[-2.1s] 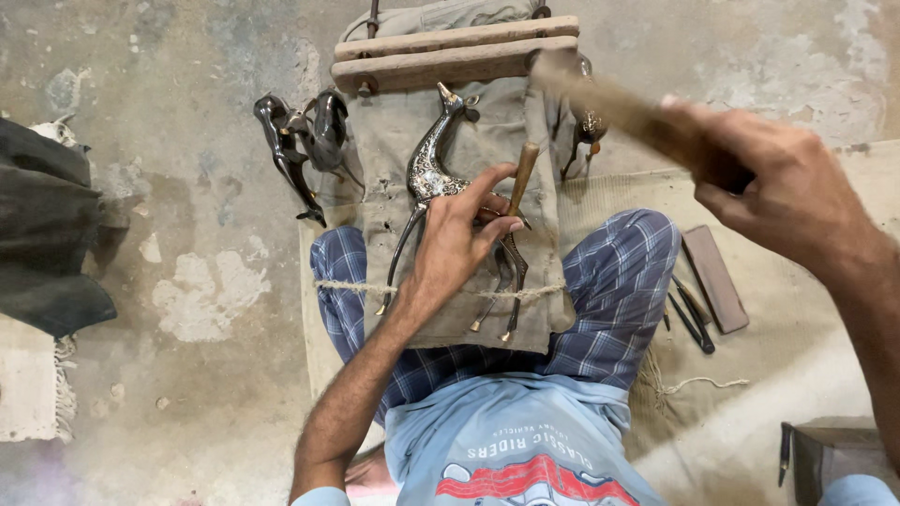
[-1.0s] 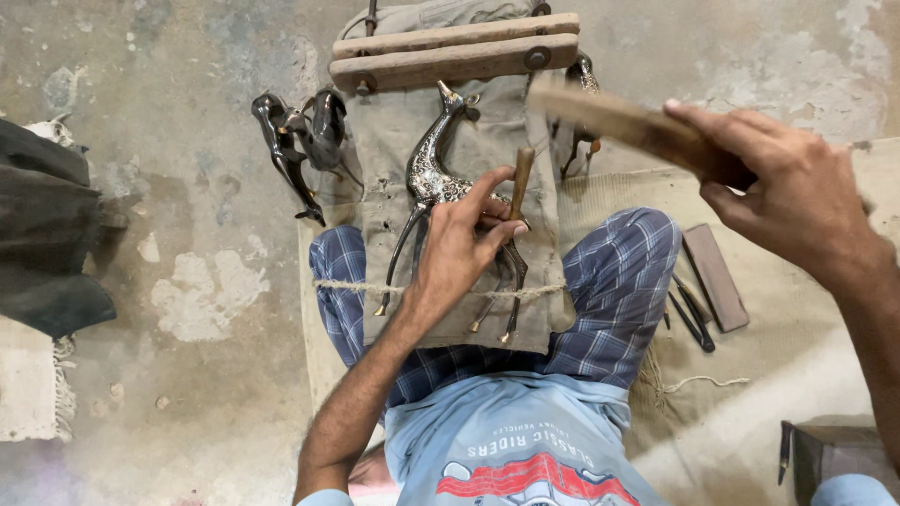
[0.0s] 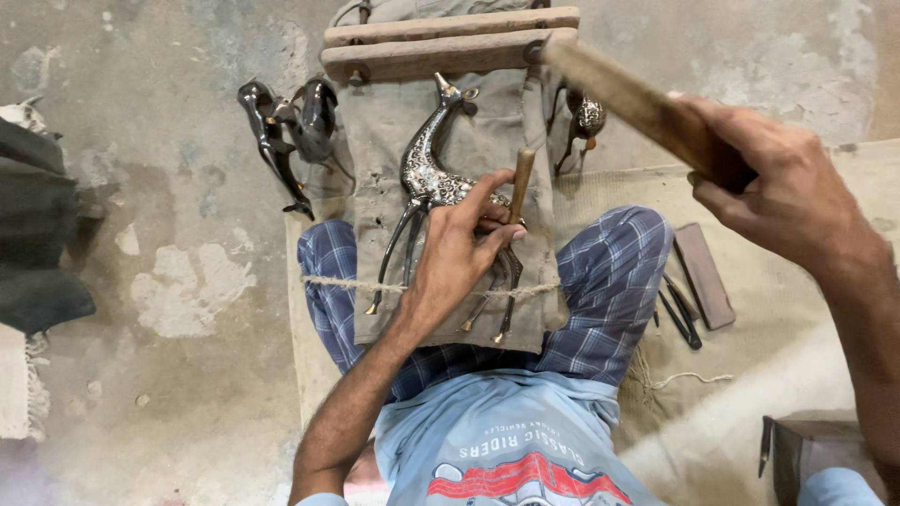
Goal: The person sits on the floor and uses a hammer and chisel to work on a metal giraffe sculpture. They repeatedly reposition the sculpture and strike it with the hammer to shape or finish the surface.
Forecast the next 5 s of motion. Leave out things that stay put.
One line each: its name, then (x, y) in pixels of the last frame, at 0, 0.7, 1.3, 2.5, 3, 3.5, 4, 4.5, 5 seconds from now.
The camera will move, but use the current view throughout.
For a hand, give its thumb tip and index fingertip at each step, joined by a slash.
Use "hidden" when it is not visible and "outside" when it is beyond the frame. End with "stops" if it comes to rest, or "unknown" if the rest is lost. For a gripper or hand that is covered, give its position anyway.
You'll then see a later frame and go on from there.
wooden stick mallet: (661, 119) (665, 126) (697, 171) (712, 153) (649, 148) (649, 122) (654, 142) (658, 160) (662, 172)
small chisel: (520, 187) (522, 193) (526, 202) (490, 182) (485, 193) (487, 192) stops
left hand: (522, 233)/(513, 176) (526, 239)/(513, 179) (527, 248)/(518, 190) (484, 220)/(487, 165) (480, 224)/(484, 175) (481, 226)/(488, 174) stops
right hand: (696, 183)/(679, 95) (700, 191)/(683, 102) (728, 196)/(680, 142) (667, 236)/(690, 188) (700, 176)/(641, 95) (699, 167)/(662, 75) (707, 182)/(657, 99) (711, 185)/(655, 117) (700, 199)/(660, 121)

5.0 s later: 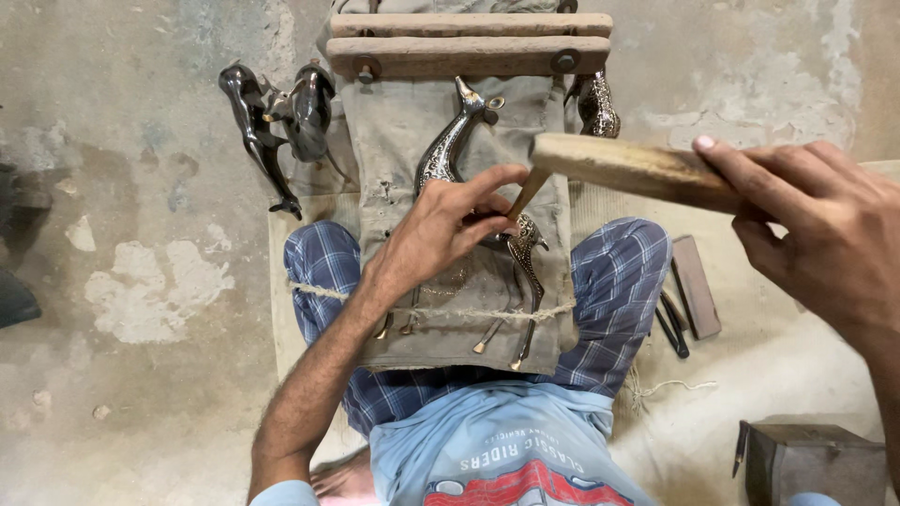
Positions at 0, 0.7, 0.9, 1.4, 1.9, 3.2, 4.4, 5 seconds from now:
wooden stick mallet: (710, 183) (713, 159) (728, 139) (729, 138) (713, 149) (700, 175) (695, 173) (695, 163)
small chisel: (526, 194) (537, 190) (531, 187) (527, 187) (525, 189) (523, 190) (510, 191) (505, 190)
left hand: (512, 225)/(526, 170) (510, 227)/(531, 170) (509, 224)/(528, 168) (506, 225)/(522, 168) (507, 225)/(521, 164) (498, 227)/(520, 170) (489, 222)/(507, 169) (482, 222)/(500, 169)
right hand: (739, 211)/(725, 132) (734, 213)/(720, 146) (723, 211)/(726, 139) (726, 205)/(734, 136) (723, 212)/(713, 152) (739, 198)/(724, 137) (719, 194)/(705, 131) (716, 189)/(710, 124)

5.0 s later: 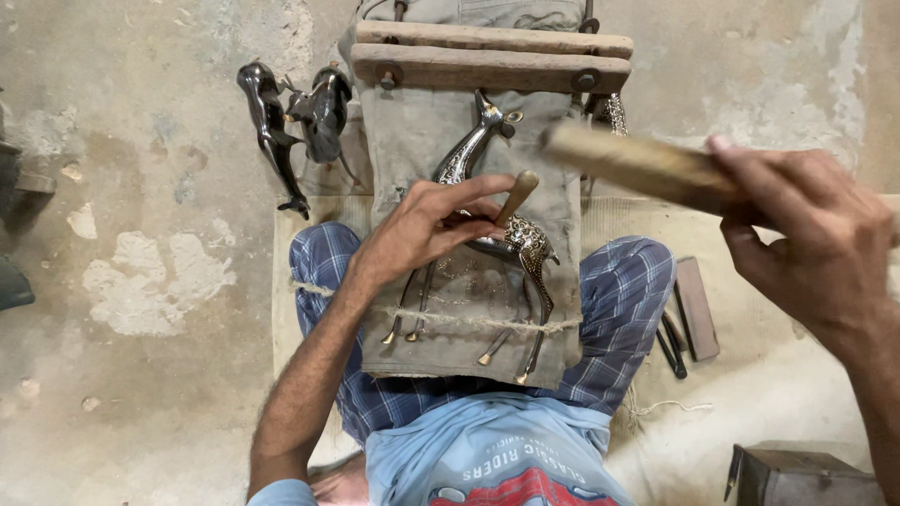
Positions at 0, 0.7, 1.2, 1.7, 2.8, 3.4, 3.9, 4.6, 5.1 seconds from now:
wooden stick mallet: (703, 183) (690, 178) (680, 173) (681, 171) (687, 154) (676, 172) (677, 176) stops
right hand: (722, 209)/(720, 146) (732, 203)/(709, 152) (725, 193)/(701, 140) (728, 195)/(701, 132) (710, 207)/(697, 136) (721, 208)/(691, 148) (706, 203)/(685, 149) (704, 200)/(683, 151) (691, 208)/(679, 154)

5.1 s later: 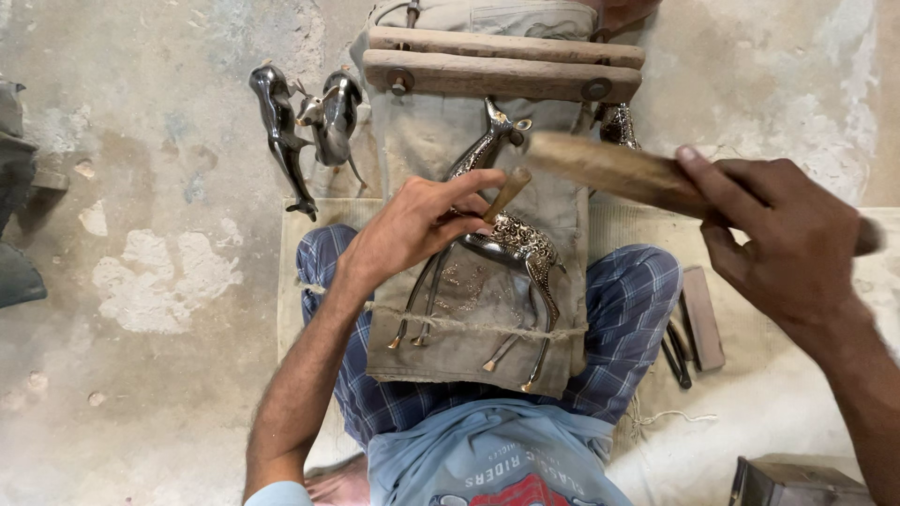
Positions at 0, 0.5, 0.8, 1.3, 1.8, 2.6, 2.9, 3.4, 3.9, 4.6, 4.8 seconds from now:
wooden stick mallet: (682, 187) (682, 187) (685, 163) (678, 159) (675, 154) (656, 181) (654, 150) (668, 126) (659, 125) (645, 127) (658, 149)
small chisel: (506, 194) (509, 187) (509, 184) (507, 181) (509, 180) (503, 174) (502, 175) (494, 172) (486, 175) (477, 174) (473, 169)
left hand: (488, 229)/(507, 176) (488, 223)/(507, 170) (487, 221)/(505, 166) (484, 218)/(505, 162) (485, 220)/(507, 161) (480, 213)/(495, 158) (481, 216)/(497, 154) (475, 210)/(487, 155) (470, 215)/(478, 153) (466, 212)/(470, 150) (466, 214)/(464, 150)
right hand: (698, 213)/(686, 159) (689, 216)/(685, 152) (688, 221)/(702, 152) (674, 221)/(682, 168) (671, 218)/(679, 156) (667, 205)/(664, 146) (674, 204)/(668, 146) (676, 192)/(678, 140) (674, 187)/(665, 127) (671, 172)/(663, 102) (675, 177)/(646, 119)

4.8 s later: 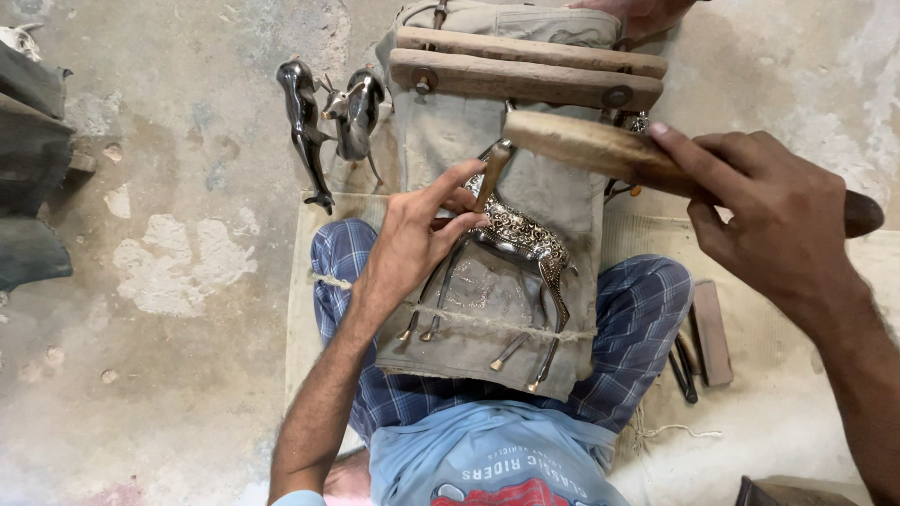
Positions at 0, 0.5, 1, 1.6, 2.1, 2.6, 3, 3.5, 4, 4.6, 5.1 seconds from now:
wooden stick mallet: (675, 167) (647, 136) (642, 112) (661, 163) (666, 165) (651, 158) (654, 172) (652, 168) stops
small chisel: (491, 179) (488, 174) (482, 170) (484, 175) (484, 176) (482, 177) (481, 178) (478, 177) (476, 180) (474, 181) (467, 180)
left hand: (482, 222)/(483, 160) (483, 218)/(480, 159) (482, 216)/(472, 154) (481, 219)/(478, 154) (481, 220)/(479, 155) (477, 224)/(479, 159) (478, 225)/(477, 161) (474, 222)/(476, 159) (474, 225)/(473, 164) (472, 227)/(465, 165) (467, 229)/(463, 166)
right hand: (691, 195)/(663, 137) (681, 195)/(651, 126) (677, 179)/(655, 115) (677, 186)/(647, 134) (677, 193)/(646, 126) (667, 194)/(644, 121) (665, 197)/(640, 129) (668, 199)/(638, 130) (662, 202)/(637, 126) (664, 203)/(632, 128) (653, 207)/(628, 125)

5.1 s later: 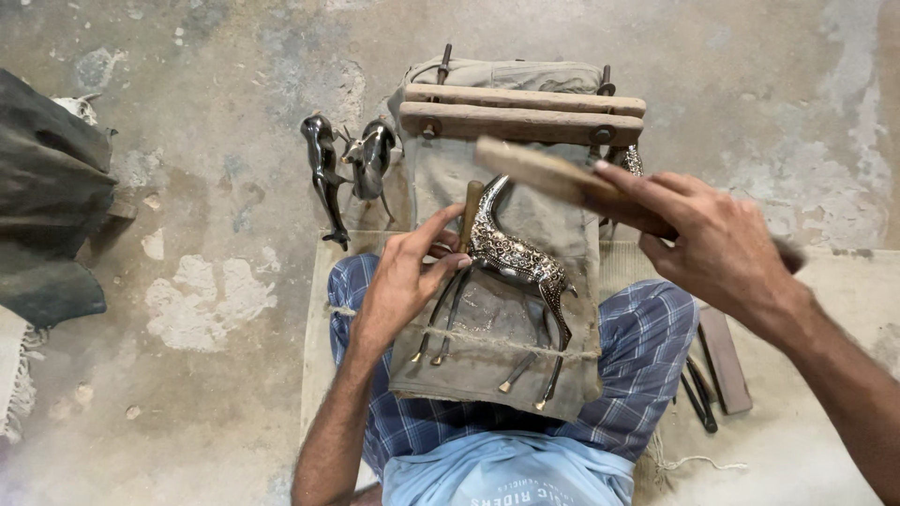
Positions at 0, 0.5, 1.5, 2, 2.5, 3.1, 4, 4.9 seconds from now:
wooden stick mallet: (630, 204) (631, 294) (647, 274) (675, 229) (641, 186) (648, 193) (670, 202) (669, 195)
small chisel: (468, 218) (411, 274) (411, 243) (471, 192) (481, 215) stops
engraved metal giraffe sculpture: (510, 256) (510, 256) (515, 248) (535, 254) stops
left hand: (470, 262)/(465, 206) (417, 322)/(409, 263) (413, 281)/(404, 220) (480, 234)/(468, 177) (483, 242)/(481, 195) (483, 242)/(488, 204) (483, 245)/(485, 201) (481, 245)/(479, 203)
right hand: (641, 238)/(610, 166) (605, 341)/(620, 292) (631, 318)/(635, 260) (681, 283)/(687, 216) (667, 239)/(663, 162) (676, 220)/(630, 173) (683, 214)/(635, 167) (672, 204)/(617, 166)

